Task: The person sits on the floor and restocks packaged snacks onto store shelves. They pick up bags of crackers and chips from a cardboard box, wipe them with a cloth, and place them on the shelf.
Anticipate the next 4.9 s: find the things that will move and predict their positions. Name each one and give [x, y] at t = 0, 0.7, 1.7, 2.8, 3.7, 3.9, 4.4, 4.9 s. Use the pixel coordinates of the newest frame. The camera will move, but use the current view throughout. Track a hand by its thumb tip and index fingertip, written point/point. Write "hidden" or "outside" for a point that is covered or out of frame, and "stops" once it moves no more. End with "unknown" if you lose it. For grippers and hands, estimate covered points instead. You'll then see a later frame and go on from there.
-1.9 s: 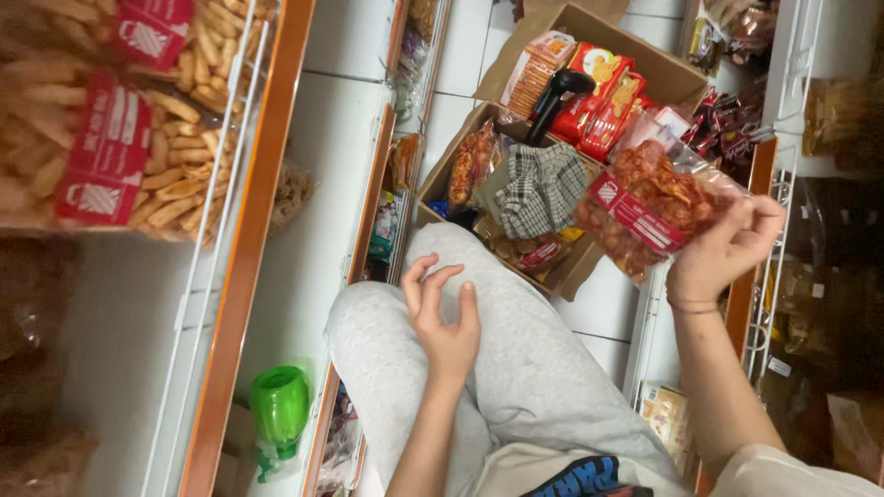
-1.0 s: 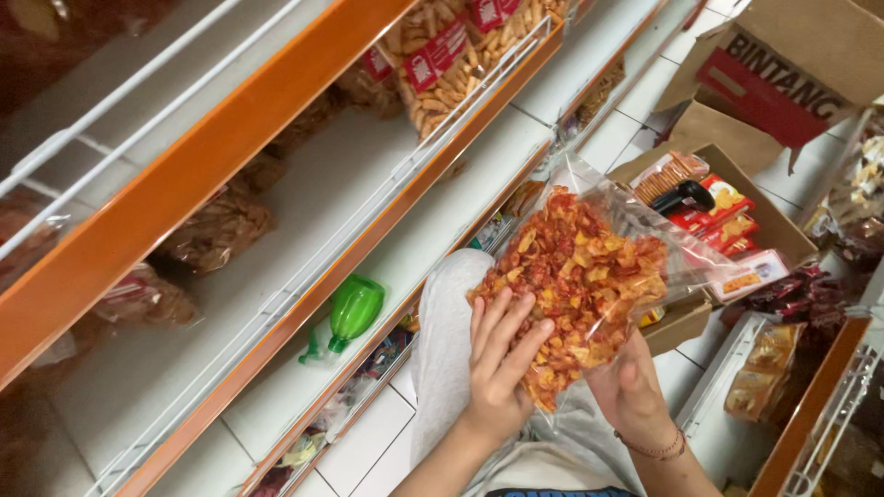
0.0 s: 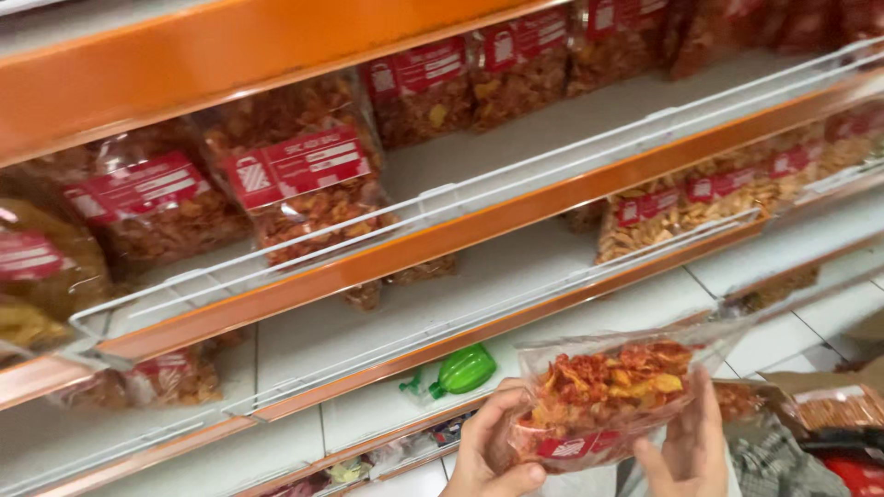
clear bag of red-orange chips: [608, 396] [576, 195] [545, 131] [494, 147] [473, 172] stops
left hand: [544, 468]/[536, 395] [453, 227]/[420, 215] [495, 226]/[470, 158] [492, 242]/[459, 188] [611, 370]/[609, 334] [682, 410]/[687, 379] [767, 444]/[772, 428] [743, 412]/[748, 405]
right hand: [639, 431]/[683, 389] [604, 192]/[629, 149] [582, 158]/[609, 108] [549, 154]/[553, 94] [673, 331]/[682, 299] [732, 417]/[744, 394] outside [722, 413]/[779, 414]

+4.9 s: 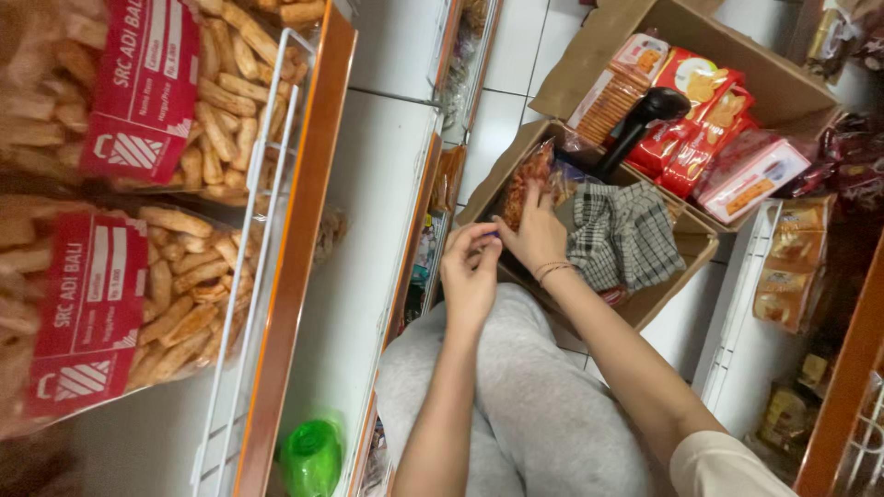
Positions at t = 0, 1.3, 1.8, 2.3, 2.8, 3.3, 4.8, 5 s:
clear bag of red-orange chips: [528, 179] [599, 385] [578, 354] outside outside hidden outside outside
left hand: [497, 242]/[496, 227] [537, 464]/[512, 395] outside outside unknown
right hand: [497, 221]/[532, 174] [642, 407]/[721, 315] [614, 423]/[597, 371] [505, 477]/[493, 384] outside unknown

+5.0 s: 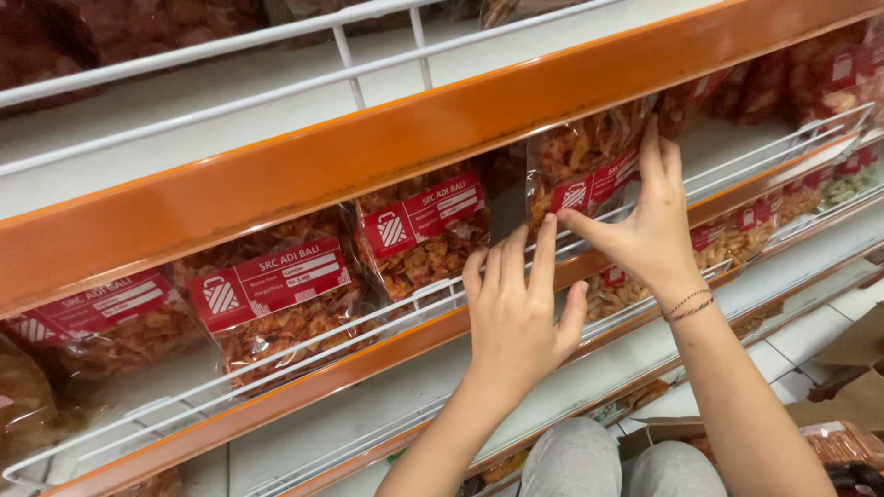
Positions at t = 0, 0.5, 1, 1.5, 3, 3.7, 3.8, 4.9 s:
clear bag of red-orange chips: [587, 173] [565, 176] [559, 175] [569, 203] stops
clear bag of round red crackers: hidden hidden hidden hidden [722, 432] [815, 471] [819, 478] [687, 488]
left hand: [579, 287]/[546, 218] [567, 290]/[537, 236] [566, 296]/[550, 245] [636, 411]/[638, 375] [705, 440]/[708, 425] [738, 482]/[729, 423] [739, 494]/[735, 441] outside/[625, 470]
right hand: [562, 217]/[651, 112] [544, 218]/[618, 121] [546, 209]/[609, 135] [674, 353]/[701, 322] [740, 456]/[740, 447] outside outside outside/[675, 493]

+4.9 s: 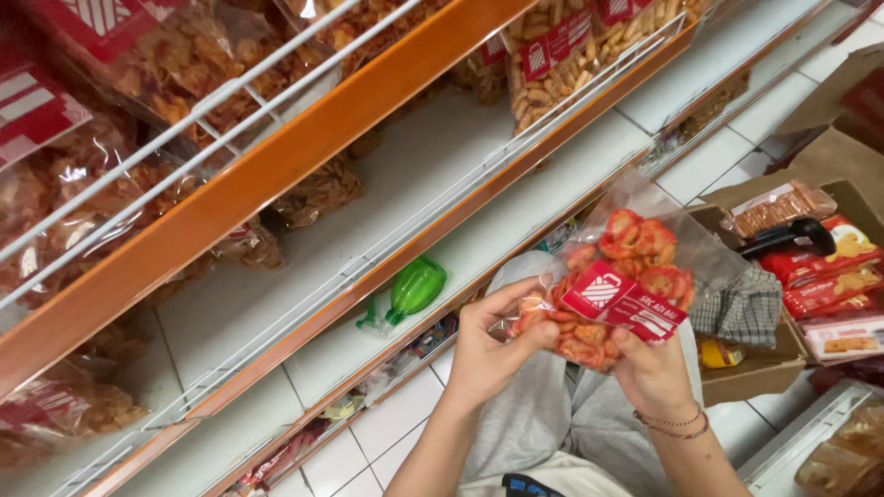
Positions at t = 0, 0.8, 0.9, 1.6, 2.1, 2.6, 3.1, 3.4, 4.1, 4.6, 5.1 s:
clear bag of round red crackers: [619, 283] [632, 228] [671, 163] outside outside outside outside outside outside hidden hidden
gray checkered cloth: [739, 306] [739, 306] [739, 306] [739, 306] [739, 306] [739, 306] [739, 306] [739, 306] [739, 306] [739, 306] [705, 298]
left hand: [556, 329]/[551, 283] [560, 255]/[550, 227] [573, 194]/[567, 171] outside outside outside outside outside [703, 184]/[732, 163] [662, 265]/[667, 255] [645, 265]/[645, 253]
right hand: [615, 330]/[615, 293] [645, 258]/[667, 211] [683, 196]/[719, 142] outside outside outside outside outside [757, 218]/[763, 209] [695, 349]/[744, 318] [706, 340]/[724, 294]

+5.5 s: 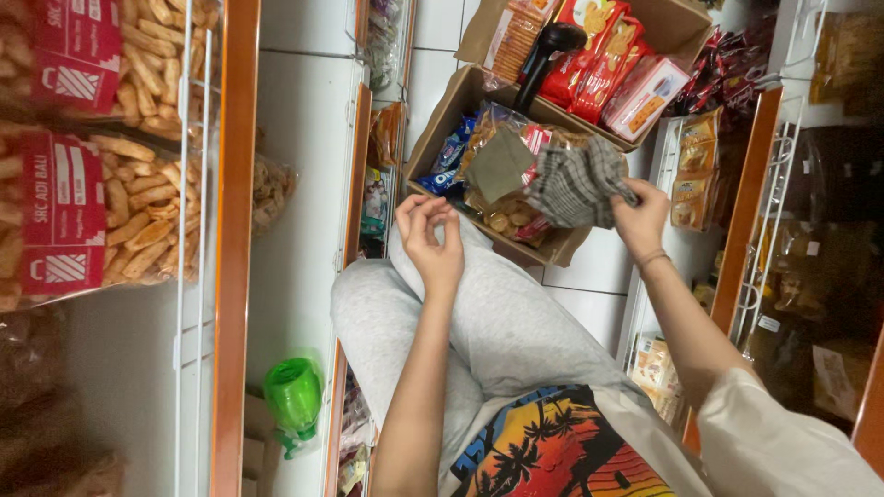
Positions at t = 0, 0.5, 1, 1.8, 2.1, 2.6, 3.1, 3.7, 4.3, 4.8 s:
olive green cloth: [499, 164] [499, 164] [499, 164] [499, 164] [498, 156] [502, 154] [405, 157] [356, 343] [308, 482] [364, 462]
clear bag of golden round crackers: [541, 149] [541, 149] [541, 149] [535, 154] [540, 155] [536, 148] [498, 159] [449, 254] [463, 366] [455, 413]
left hand: [451, 211]/[442, 200] [459, 208]/[452, 201] [465, 209]/[456, 202] [479, 183]/[470, 174] [496, 177]/[461, 151] [488, 168]/[478, 171] [388, 178]/[386, 152] [387, 363]/[335, 313] outside/[255, 488] outside
right hand: [616, 194]/[621, 181] [574, 209]/[607, 171] [546, 197]/[552, 174] [538, 187]/[537, 179] [538, 192]/[539, 182] [541, 186]/[541, 177] [548, 156]/[552, 150] [527, 279]/[499, 242] [489, 379]/[465, 334] [459, 445]/[404, 368]

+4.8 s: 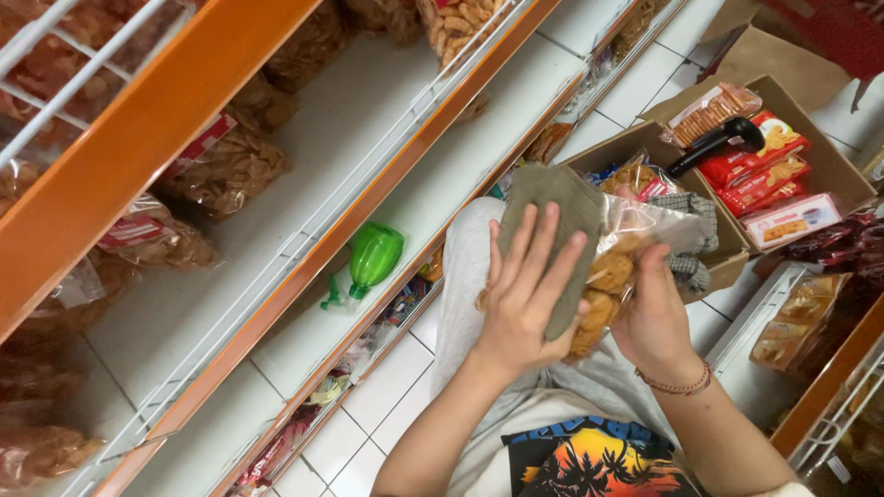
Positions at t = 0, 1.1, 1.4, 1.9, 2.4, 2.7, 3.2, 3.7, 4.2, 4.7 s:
gray checkered cloth: [691, 235] [691, 235] [691, 235] [691, 235] [691, 235] [691, 235] [691, 235] [691, 238] [674, 240] [782, 180]
olive green cloth: [552, 242] [544, 321] [562, 312] [521, 275] [506, 240] [617, 281] [611, 242] [607, 224] [607, 224] hidden
clear bag of golden round crackers: [608, 276] [617, 263] [622, 258] [589, 270] [599, 266] [672, 226] [873, 299] [819, 323] [787, 295] [792, 268]
left hand: [590, 303]/[583, 234] [573, 357]/[552, 322] [576, 360]/[606, 344] [538, 306]/[528, 259] [508, 268]/[536, 228] [601, 331]/[636, 309] [637, 213]/[663, 202] [658, 240]/[682, 230] [645, 244]/[654, 240] [699, 235]/[708, 220]
right hand: [665, 243]/[616, 200] [643, 226]/[630, 177] [712, 243]/[661, 208] [641, 248]/[610, 227] [686, 234]/[632, 213] [769, 211]/[720, 185] outside outside/[867, 323] [870, 316]/[835, 298] [867, 283]/[860, 265]

